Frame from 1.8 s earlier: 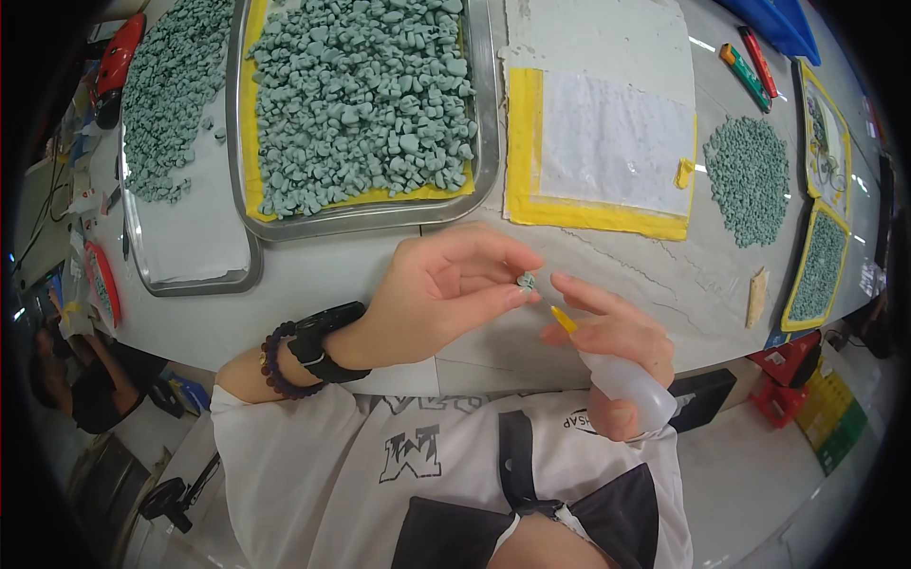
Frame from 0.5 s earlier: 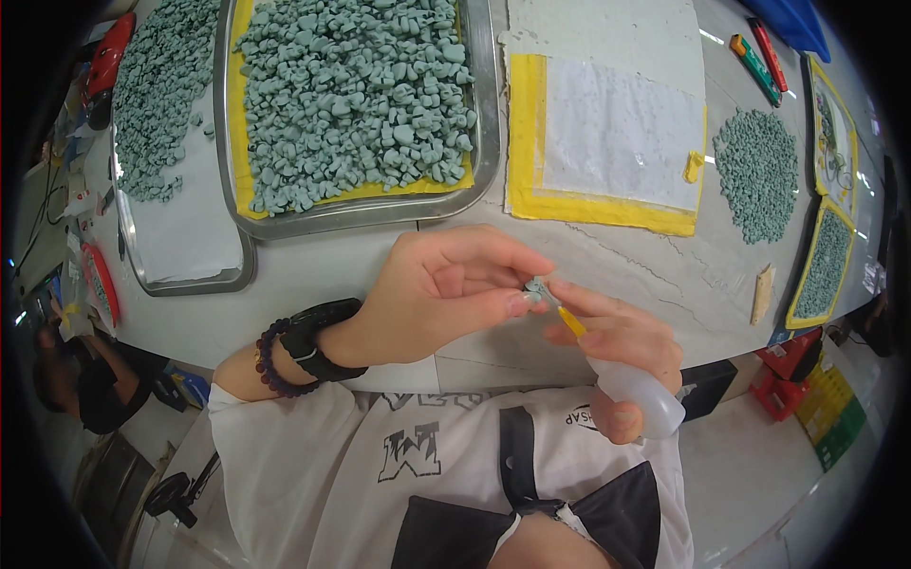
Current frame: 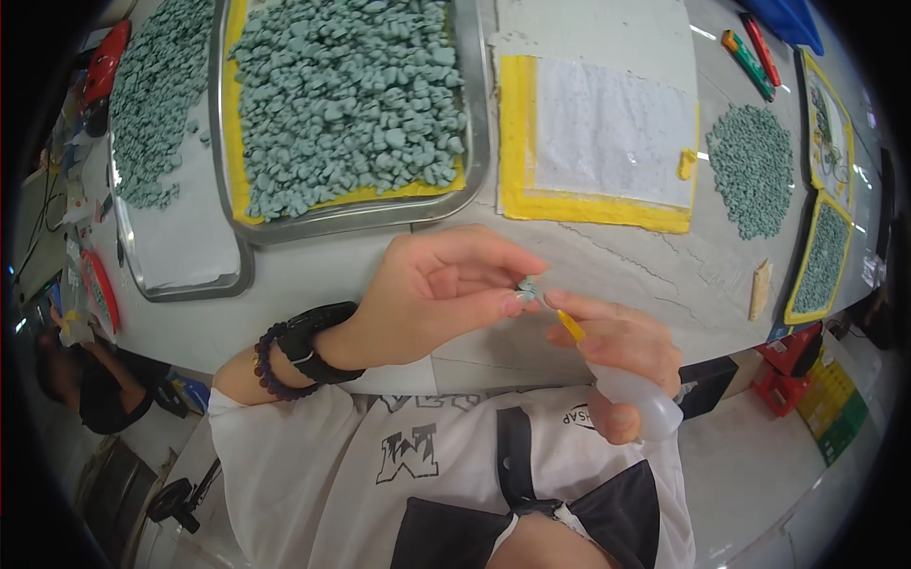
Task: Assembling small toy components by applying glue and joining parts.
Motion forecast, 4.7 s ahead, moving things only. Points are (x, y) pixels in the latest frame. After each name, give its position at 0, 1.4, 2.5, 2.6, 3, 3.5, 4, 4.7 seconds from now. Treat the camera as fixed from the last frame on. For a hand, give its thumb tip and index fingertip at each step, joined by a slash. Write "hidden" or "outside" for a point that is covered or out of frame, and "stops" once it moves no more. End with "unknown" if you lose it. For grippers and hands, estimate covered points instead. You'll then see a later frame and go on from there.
glue bottle with yellow nozzle: (629, 391) (591, 295) stops
green toy part: (527, 290) (506, 283) hidden hidden (508, 280) (518, 288) (511, 288) (516, 294)
right hand: (602, 427)/(581, 340) (712, 202)/(719, 193) (711, 206)/(718, 198) (711, 206)/(717, 199) (708, 202)/(715, 198) (551, 316)/(544, 304) (545, 307)/(539, 295) (540, 302)/(538, 293)

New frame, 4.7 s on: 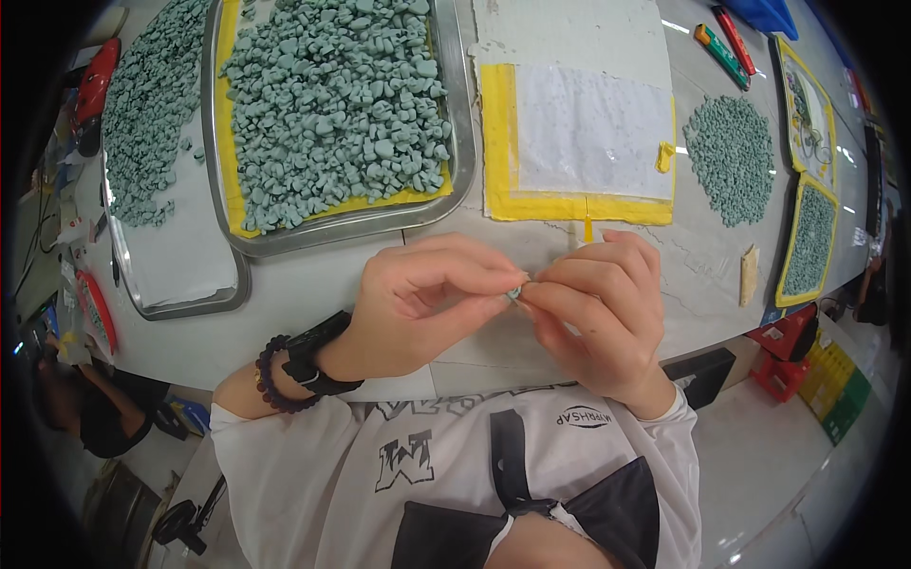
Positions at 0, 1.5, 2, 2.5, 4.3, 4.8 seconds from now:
glue bottle with yellow nozzle: (588, 239) (651, 398) (587, 344) (619, 374) (616, 369) (625, 371)
left hand: (488, 303)/(508, 289) (496, 302)/(519, 277) (506, 314)/(535, 262) (500, 299)/(518, 255) unknown
right hand: (537, 301)/(535, 290) (551, 401)/(617, 367) (521, 312)/(559, 288) (612, 430)/(571, 320) (594, 399)/(565, 318) (607, 400)/(573, 321)

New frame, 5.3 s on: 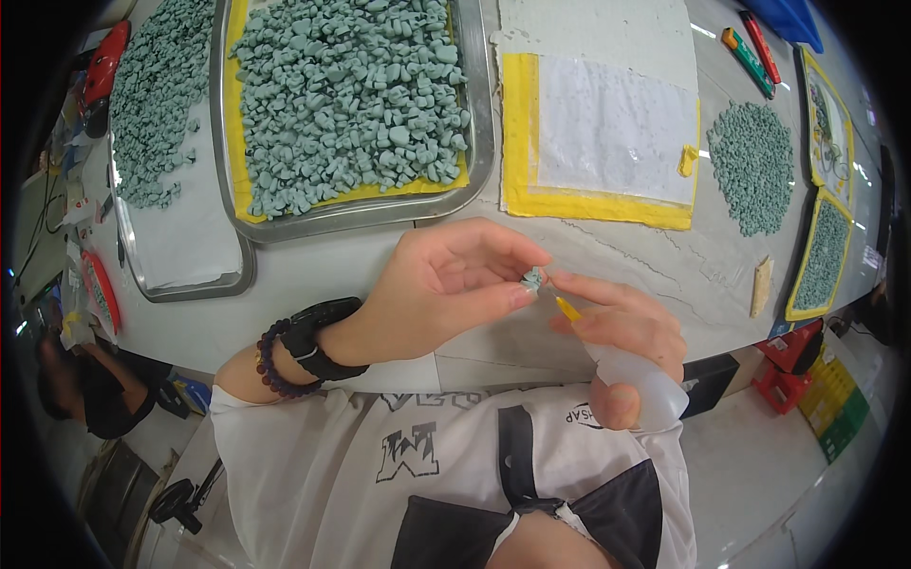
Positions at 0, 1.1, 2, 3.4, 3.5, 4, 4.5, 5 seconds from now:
glue bottle with yellow nozzle: (635, 381) (572, 289) stops
green toy part: (532, 280) (520, 270) (519, 272) (525, 278) (528, 276) (533, 283) (530, 284) (508, 304)
left hand: (514, 302)/(537, 254) (500, 288)/(521, 249) (501, 288)/(522, 248) (509, 288)/(535, 253) (509, 289)/(537, 257) (510, 297)/(539, 262) (503, 293)/(533, 273) (458, 295)/(488, 277)
right hand: (612, 409)/(584, 321) (732, 193)/(739, 186) (727, 189)/(735, 183) (560, 292)/(549, 283) (559, 292)/(557, 279) (556, 290)/(560, 277) (556, 294)/(555, 281) (572, 319)/(589, 283)

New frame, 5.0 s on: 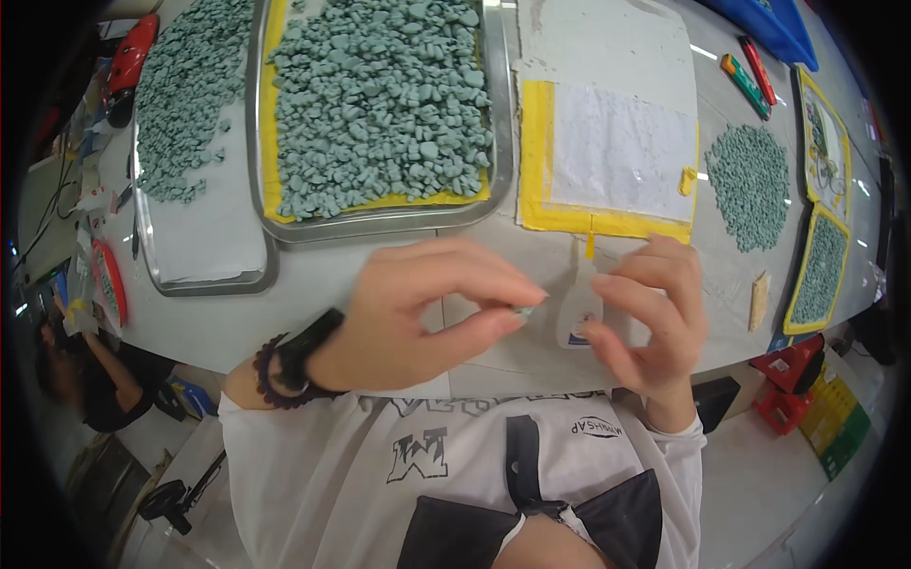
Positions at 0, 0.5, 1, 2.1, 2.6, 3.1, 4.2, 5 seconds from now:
glue bottle with yellow nozzle: (579, 306) (584, 314) (665, 351) (656, 417) (641, 378) stops
left hand: (476, 301)/(506, 285) (343, 115)/(360, 92) (342, 120)/(360, 102) (534, 307)/(554, 287) (531, 309)/(557, 273) stops
right hand: (579, 327)/(596, 292) (563, 349)/(576, 290) (591, 342)/(654, 311) (621, 466)/(621, 363) (618, 391)/(591, 329) (604, 382)/(586, 329) (610, 399)/(592, 327) (608, 398)/(589, 323)

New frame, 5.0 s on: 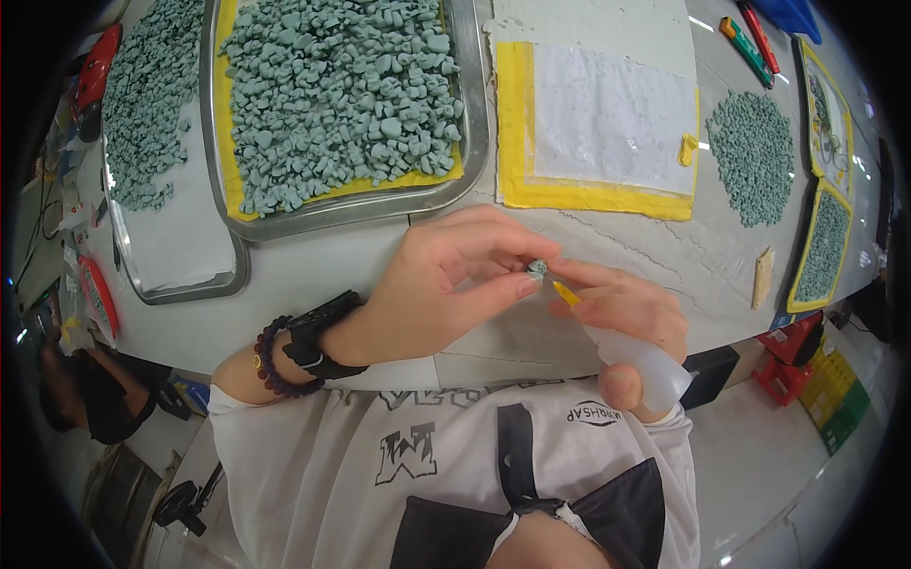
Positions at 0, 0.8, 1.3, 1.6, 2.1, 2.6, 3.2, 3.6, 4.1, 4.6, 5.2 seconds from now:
glue bottle with yellow nozzle: (638, 366) (643, 365) (646, 369) (645, 367) (602, 303) stops
green toy part: (537, 269) (536, 268) (535, 267) (543, 268) (523, 266) (528, 265) (537, 286) (537, 277) (536, 279) (533, 281) (537, 298)
tiny green toy piece: hidden hidden hidden hidden hidden (713, 152) (549, 264) (551, 289) hidden hidden hidden
right hand: (604, 396)/(582, 308) (609, 372)/(588, 311) (612, 377)/(589, 315) (610, 386)/(595, 315) (664, 258)/(660, 232) (725, 170)/(731, 160) (573, 276)/(573, 259) (566, 285)/(570, 283) (560, 284)/(566, 276) (554, 288)/(563, 273) (556, 304)/(558, 304)

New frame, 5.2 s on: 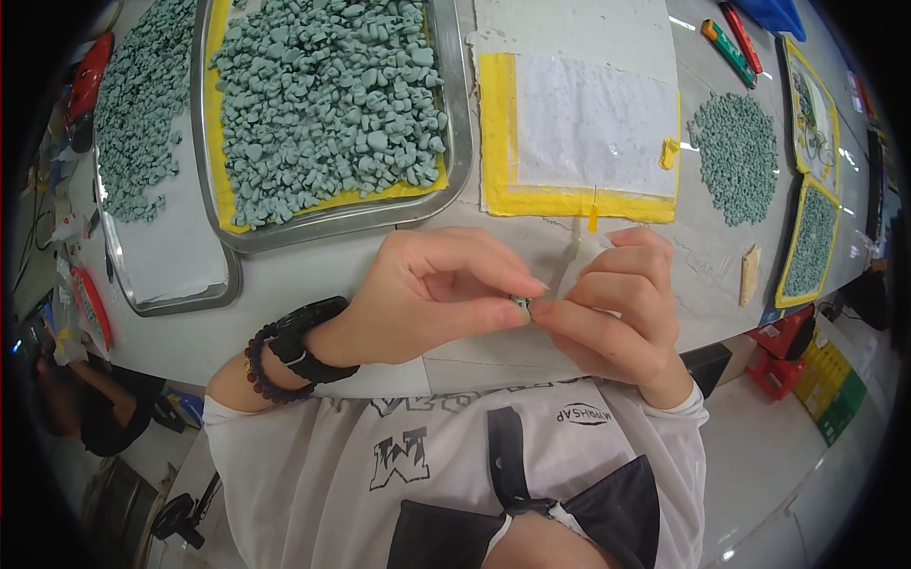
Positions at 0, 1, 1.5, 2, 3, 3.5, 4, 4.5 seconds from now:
glue bottle with yellow nozzle: (582, 263) (582, 263) (582, 263) (582, 263) (582, 263) (612, 318) (673, 363) (666, 373)
left hand: (502, 319)/(527, 292) (500, 318)/(542, 288) (500, 314)/(531, 287) (490, 297)/(517, 288) (221, 207)/(219, 176) (284, 159)/(293, 138) (265, 169)/(270, 144) (260, 169)/(270, 152)
right hand: (542, 307)/(542, 307) (543, 309)/(546, 302) (543, 309)/(553, 291) (542, 304)/(544, 286) (602, 334)/(639, 280) (557, 346)/(596, 281) (618, 371)/(669, 298) (610, 377)/(660, 302)

